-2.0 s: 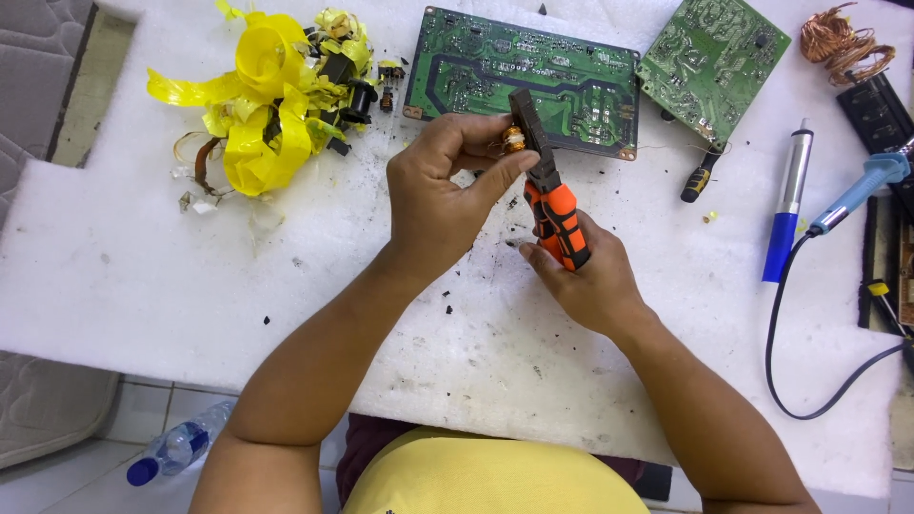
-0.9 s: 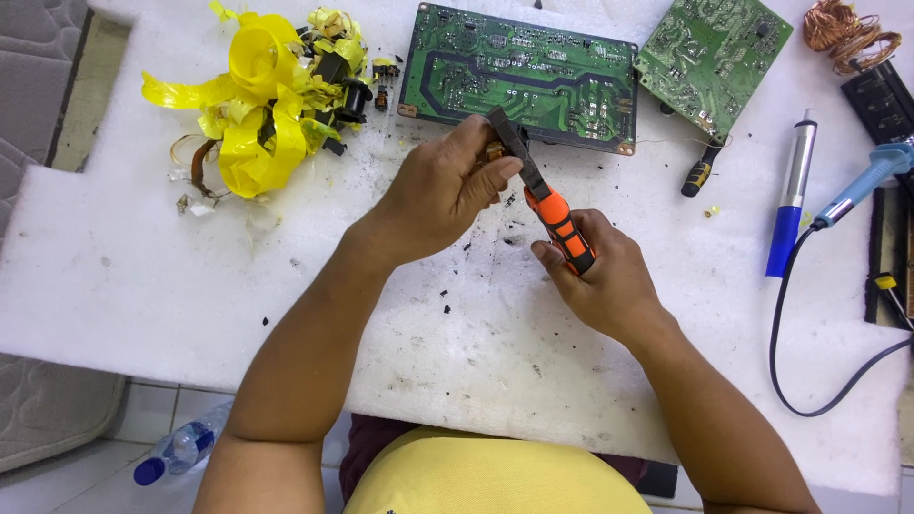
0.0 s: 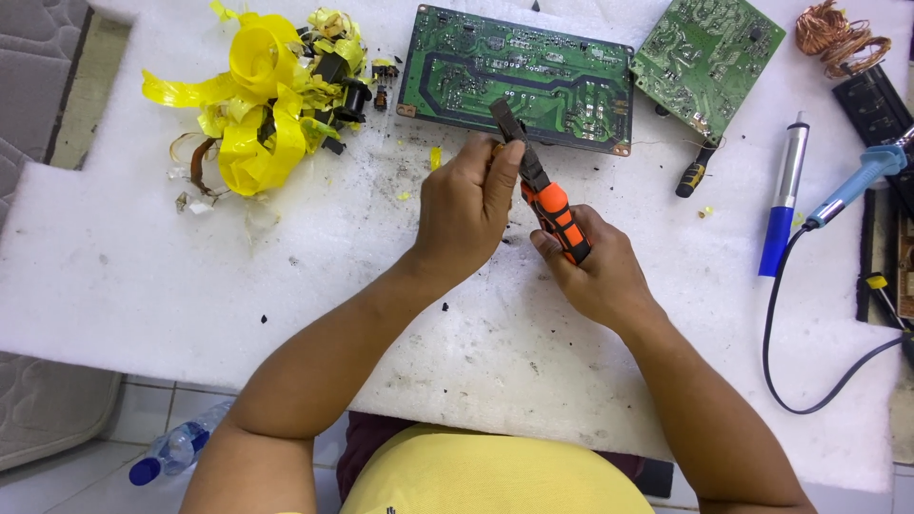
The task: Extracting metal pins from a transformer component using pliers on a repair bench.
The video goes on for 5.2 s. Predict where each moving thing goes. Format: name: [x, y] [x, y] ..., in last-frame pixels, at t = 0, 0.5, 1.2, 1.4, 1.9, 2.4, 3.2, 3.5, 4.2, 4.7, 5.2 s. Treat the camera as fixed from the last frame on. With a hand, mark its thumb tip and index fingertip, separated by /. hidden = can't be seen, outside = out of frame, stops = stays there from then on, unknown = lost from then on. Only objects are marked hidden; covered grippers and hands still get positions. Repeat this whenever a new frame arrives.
orange and black pliers: [541, 186] [540, 180] [545, 185] [547, 182] [547, 178] [592, 160] [654, 140] [754, 119] [708, 218] [674, 186] [669, 198]
small copper wire coil: hidden hidden hidden hidden [514, 169] [501, 134] [501, 126] [531, 158] [521, 154] [533, 163] [560, 187]
left hand: [514, 148]/[508, 168] [498, 130]/[514, 166] [504, 143]/[520, 163] [507, 145]/[518, 167] [521, 169]/[499, 165] [510, 147]/[517, 126] [490, 125]/[522, 110] [538, 173]/[556, 134] [498, 152]/[537, 125] [515, 157]/[548, 143] [553, 204]/[552, 153]
right hand: [542, 240]/[553, 229] [540, 242]/[551, 225] [543, 238]/[549, 227] [540, 236]/[547, 235] [538, 230]/[550, 237] [579, 216]/[577, 200] [655, 214]/[631, 170] [727, 185]/[731, 159] [743, 271]/[733, 261] [699, 216]/[693, 247] [687, 227]/[723, 282]

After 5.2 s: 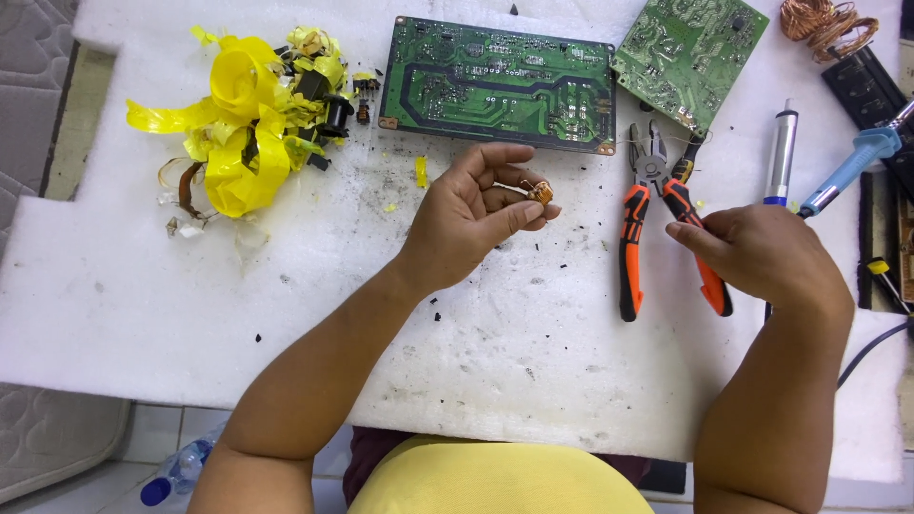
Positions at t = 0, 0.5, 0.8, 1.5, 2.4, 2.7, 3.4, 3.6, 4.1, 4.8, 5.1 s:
orange and black pliers: [656, 196] [654, 192] [654, 192] [654, 192] [654, 192] [654, 192] [654, 192] [650, 197] [654, 202] [555, 219] [542, 232]
small copper wire coil: [540, 193] [552, 217] [555, 225] [558, 224] [559, 230] [561, 229] [493, 160] [469, 134] [467, 132] [495, 149] [499, 147]
left hand: [533, 211]/[531, 160] [557, 234]/[561, 198] [560, 237]/[567, 209] [555, 240]/[563, 208] [559, 237]/[566, 219] [559, 236]/[565, 216] [512, 180]/[496, 148] [470, 143]/[468, 123] [470, 142]/[465, 122] [492, 163]/[498, 131] [492, 161]/[498, 129]
right hand: [675, 224]/[715, 278] [579, 246]/[599, 210] [572, 232]/[572, 222] [579, 223]/[579, 223] [583, 215]/[577, 224] [579, 217]/[573, 224] [603, 257]/[663, 246] [615, 259]/[658, 264] [644, 255]/[673, 257] [634, 244]/[563, 221] [627, 256]/[552, 233]

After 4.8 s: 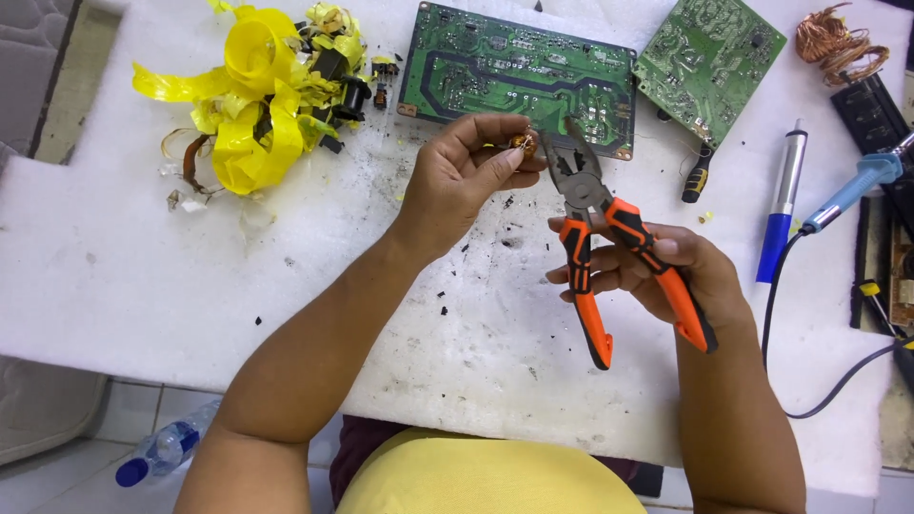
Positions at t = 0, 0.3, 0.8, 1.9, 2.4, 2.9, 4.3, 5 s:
orange and black pliers: [593, 218] [584, 230] [583, 230] [583, 229] [583, 235] [560, 254] [571, 225] [547, 245]
small copper wire coil: [523, 144] [527, 142] [559, 169] [565, 169] [561, 176] hidden [536, 159] hidden
left hand: [519, 158]/[526, 126] [519, 155]/[528, 123] [539, 182]/[559, 138] [540, 177]/[559, 140] [543, 186]/[565, 142] [537, 227]/[566, 173] [539, 169]/[555, 139] [503, 159]/[578, 166]
right hand: [658, 249]/[585, 222] [653, 261]/[575, 233] [647, 266]/[562, 250] [628, 272]/[597, 285] [632, 276]/[609, 296] [611, 290]/[591, 307] [544, 305]/[529, 287] [523, 325]/[508, 307]

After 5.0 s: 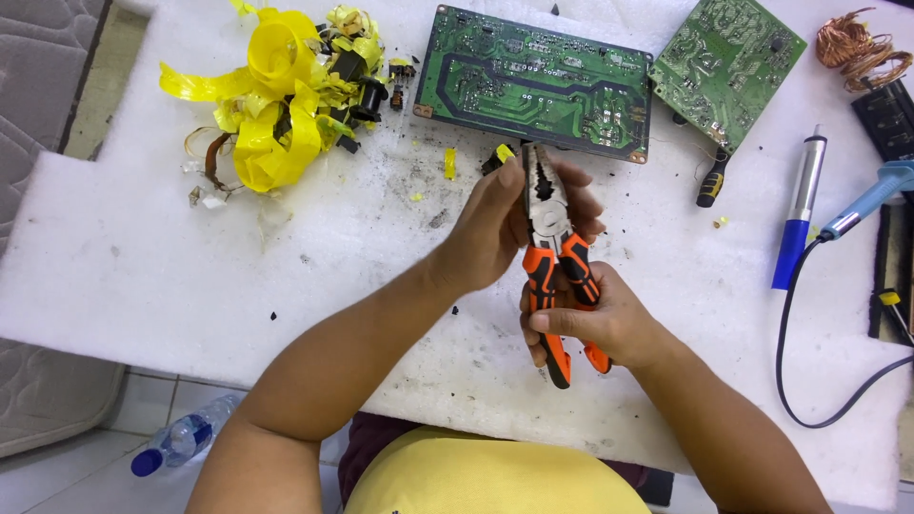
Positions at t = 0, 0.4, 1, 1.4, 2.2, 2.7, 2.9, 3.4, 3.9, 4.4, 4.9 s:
orange and black pliers: [554, 247] [534, 253] [545, 240] [540, 248] [563, 230] [587, 231] [580, 233] [606, 215] [580, 223] [556, 235] [557, 235]
small copper wire coil: hidden hidden hidden hidden [516, 152] [526, 151] [520, 145] [527, 148] [534, 150] [554, 173] [556, 176]
left hand: [512, 161]/[587, 170] [525, 144]/[550, 204] [520, 158]/[531, 189] [542, 161]/[531, 194] [515, 163]/[541, 137] [532, 158]/[537, 138] [527, 150]/[536, 128] [519, 141]/[527, 132] [535, 159]/[539, 133] [538, 166]/[552, 139] [543, 176]/[560, 148]
right hand: [530, 327]/[515, 308] [503, 319]/[503, 308] [515, 311]/[508, 296] [507, 314]/[507, 298] [554, 259]/[524, 242] [570, 273]/[538, 222] [555, 269]/[543, 232] [626, 261]/[554, 222] [587, 298]/[540, 247] [568, 304]/[531, 256] [567, 299]/[536, 260]

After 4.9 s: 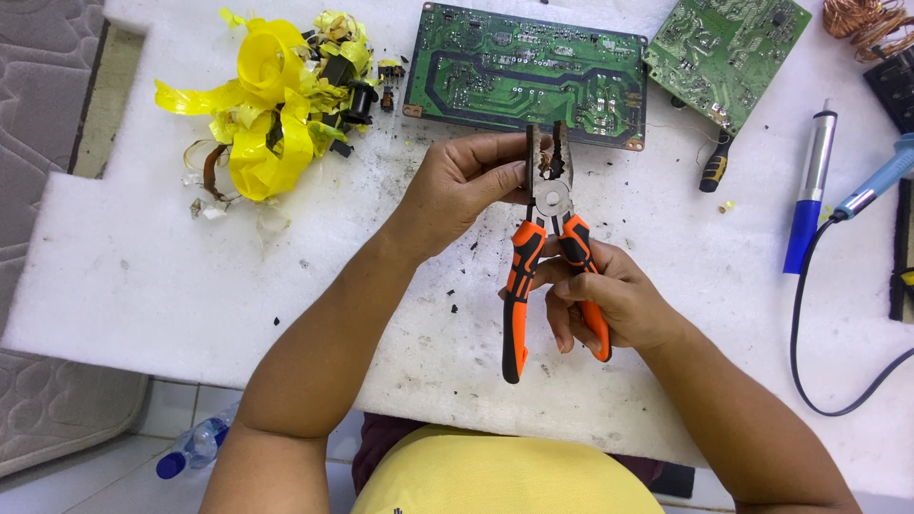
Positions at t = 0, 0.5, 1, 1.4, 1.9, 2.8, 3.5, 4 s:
orange and black pliers: [551, 227] [551, 230] [549, 231] [554, 231] [549, 245] [533, 269] [574, 229] [589, 198]
small copper wire coil: [546, 167] [546, 171] [544, 171] hidden hidden hidden [492, 173] [514, 192]
left hand: [532, 168]/[549, 138] [528, 168]/[550, 147] [524, 168]/[549, 147] [527, 167]/[550, 145] [510, 153]/[565, 160] [507, 148]/[551, 204] [472, 124]/[513, 181] [549, 192]/[552, 192]
right hand: [564, 291]/[531, 253] [553, 282]/[518, 250] [554, 301]/[513, 244] [551, 293]/[509, 239] [546, 313]/[510, 278] [499, 325]/[493, 312] [544, 264]/[525, 268] [585, 221]/[575, 211]

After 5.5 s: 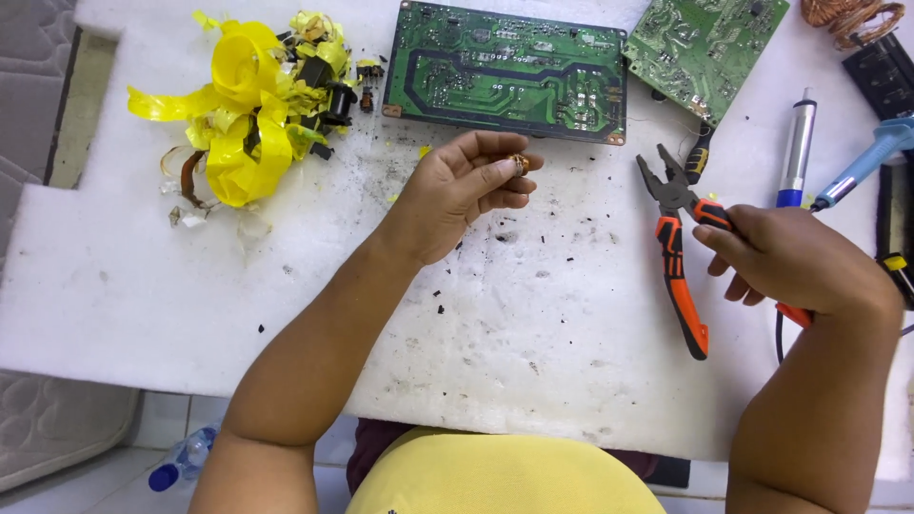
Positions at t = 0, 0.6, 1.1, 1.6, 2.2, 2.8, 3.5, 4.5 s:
orange and black pliers: [687, 220] [668, 190] [664, 197] stops
small copper wire coil: [518, 164] [541, 180] [569, 210] [580, 223] [567, 209] [565, 211] [566, 202] [565, 230]
left hand: [510, 166]/[524, 146] [528, 195]/[549, 161] [556, 219]/[569, 192] [567, 234]/[579, 209] [558, 202]/[557, 206] [556, 202]/[564, 199] [551, 193]/[553, 199] [563, 240]/[582, 209]
right hand: [699, 231]/[720, 268] [685, 194]/[712, 242] [589, 238]/[608, 217] [596, 226]/[597, 222] [578, 223]/[584, 201] [581, 217]/[577, 202] [567, 227]/[579, 215] [577, 240]/[582, 244]

